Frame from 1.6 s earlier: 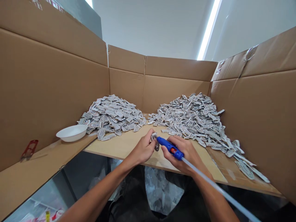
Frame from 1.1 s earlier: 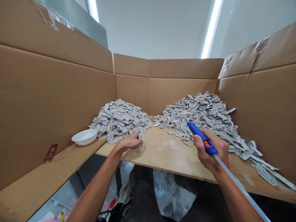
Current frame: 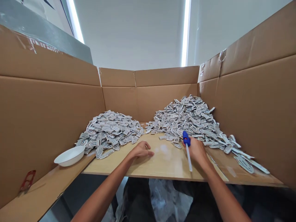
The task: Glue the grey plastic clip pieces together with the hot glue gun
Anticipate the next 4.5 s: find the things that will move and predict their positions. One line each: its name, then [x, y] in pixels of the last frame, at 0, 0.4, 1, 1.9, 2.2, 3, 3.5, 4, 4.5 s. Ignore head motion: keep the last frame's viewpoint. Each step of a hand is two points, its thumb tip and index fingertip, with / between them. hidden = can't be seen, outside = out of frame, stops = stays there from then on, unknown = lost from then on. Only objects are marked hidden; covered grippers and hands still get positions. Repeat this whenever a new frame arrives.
blue hot glue gun: [186, 138] [176, 145] [178, 142] [179, 138] [169, 144] [169, 142] [170, 139] [167, 141] [166, 143]
left hand: [153, 154]/[149, 148] [154, 157]/[151, 155] [157, 150]/[153, 153] [155, 147]/[150, 151] [159, 149]/[154, 152] [161, 149]/[156, 152] [161, 149]/[155, 142] [160, 146]/[153, 144] [163, 149]/[160, 148]
right hand: [185, 143]/[185, 142] [179, 152]/[177, 147] [180, 148]/[178, 144] [178, 144]/[177, 142] [164, 152]/[164, 148] [159, 146]/[161, 144] [163, 142]/[166, 143] [161, 145]/[165, 147] [158, 147]/[160, 145]

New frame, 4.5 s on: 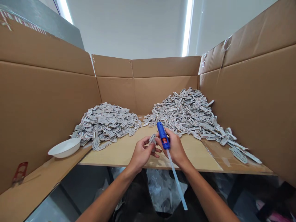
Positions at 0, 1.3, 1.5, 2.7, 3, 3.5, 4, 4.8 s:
blue hot glue gun: [163, 135] [160, 138] [160, 138] [164, 139] [164, 139] [155, 144] [176, 133] [169, 139]
grey plastic clip: [153, 141] [152, 140] [151, 141] [145, 138] [145, 138] [142, 138] [148, 138] [150, 141]
left hand: [160, 141]/[158, 140] [159, 139]/[158, 140] [158, 138]/[155, 142] [155, 137]/[150, 135] [154, 138]/[149, 135] [151, 140]/[147, 136] [150, 138]/[147, 139] [153, 138]/[151, 141]
right hand: [156, 139]/[158, 137] [155, 140]/[160, 142] [153, 139]/[160, 142] [156, 138]/[159, 148] [156, 138]/[159, 149] [150, 143]/[157, 146] [168, 130]/[168, 140] [162, 137]/[165, 149]

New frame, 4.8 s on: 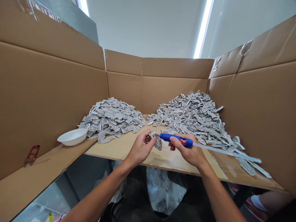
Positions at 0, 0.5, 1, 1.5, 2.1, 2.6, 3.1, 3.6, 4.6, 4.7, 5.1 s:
blue hot glue gun: [177, 140] [177, 140] [175, 143] [182, 134] [179, 133] [184, 132] [188, 130] [193, 129] [183, 141] stops
grey plastic clip: [157, 140] [157, 141] [157, 141] [157, 140] [157, 140] [145, 139] [129, 139] hidden hidden hidden hidden
left hand: [161, 137]/[157, 140] [161, 138]/[158, 141] [159, 138]/[157, 141] [161, 138]/[157, 141] [162, 138]/[157, 141] [149, 137]/[143, 143] [132, 137]/[129, 140] [122, 121]/[113, 117] [153, 148]/[156, 147] [153, 148]/[154, 149] [152, 150]/[151, 149]
right hand: [169, 138]/[170, 149] [169, 137]/[174, 150] [167, 142]/[177, 153] [172, 133]/[178, 141] [168, 136]/[173, 139] unknown

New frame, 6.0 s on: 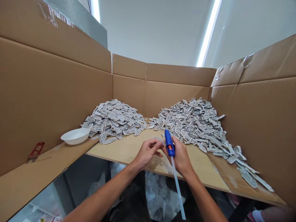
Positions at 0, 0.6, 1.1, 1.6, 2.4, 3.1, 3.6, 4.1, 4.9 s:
blue hot glue gun: [169, 142] [171, 143] [178, 141] [174, 141] [176, 141] [176, 147] [174, 148] [171, 149] [181, 141]
grey plastic clip: [160, 142] [158, 147] [156, 147] [156, 151] [157, 152] [162, 152] [162, 152] [162, 152] [160, 145]
left hand: [165, 142]/[164, 148] [163, 143]/[163, 149] [161, 144]/[160, 142] [165, 144]/[161, 149] [167, 147]/[162, 147] [164, 166]/[172, 154] [165, 167]/[174, 155] [165, 165]/[170, 152] [165, 155]/[167, 143]
right hand: [164, 146]/[168, 147] [163, 145]/[166, 146] [166, 143]/[168, 143] [166, 144]/[168, 144] [166, 143]/[168, 143] [169, 150]/[172, 147] [170, 152]/[174, 151] [172, 154]/[170, 152] [169, 142]/[171, 144]

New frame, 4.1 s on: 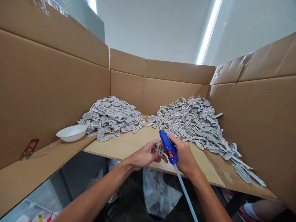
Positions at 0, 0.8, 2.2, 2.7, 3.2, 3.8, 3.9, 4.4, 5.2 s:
blue hot glue gun: [168, 146] [179, 138] [168, 142] [168, 144] [166, 146] [167, 147] [167, 147] [171, 144] [171, 142]
grey plastic clip: [160, 149] [158, 142] [158, 134] [156, 135] [157, 136] [157, 137] [156, 137] [159, 136] [158, 135]
left hand: [162, 162]/[168, 149] [162, 151]/[165, 141] [158, 132]/[154, 137] [156, 130]/[156, 137] [158, 132]/[157, 139] [156, 131]/[154, 137] [156, 131]/[154, 137] [158, 133]/[157, 135] [156, 132]/[153, 138]
right hand: [169, 151]/[168, 149] [167, 139]/[169, 141] [156, 142]/[160, 140] [156, 141]/[161, 140] [158, 143]/[159, 135] [156, 143]/[160, 138] [155, 143]/[160, 139] [156, 142]/[161, 141] [155, 143]/[163, 142]

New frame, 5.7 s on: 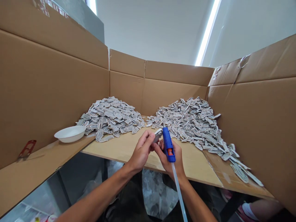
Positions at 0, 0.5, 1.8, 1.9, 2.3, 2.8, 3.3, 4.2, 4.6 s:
blue hot glue gun: [168, 145] [170, 145] [175, 138] [176, 138] [175, 138] [173, 138] [176, 137] [179, 137] [179, 137]
grey plastic clip: [157, 135] [157, 135] [156, 134] [155, 135] [150, 141] [151, 141] [152, 143] stops
left hand: [157, 133]/[154, 141] [158, 134]/[155, 141] [161, 138]/[154, 139] [161, 141]/[153, 139] [160, 142]/[151, 141] [161, 144]/[153, 143] [161, 145]/[153, 144] stops
right hand: [153, 144]/[161, 150] [154, 143]/[160, 147] [161, 141]/[164, 145] [161, 140]/[166, 145] [161, 141]/[165, 147] [158, 142]/[159, 148] [162, 139]/[166, 146] [163, 140]/[170, 146] [163, 141]/[170, 145]

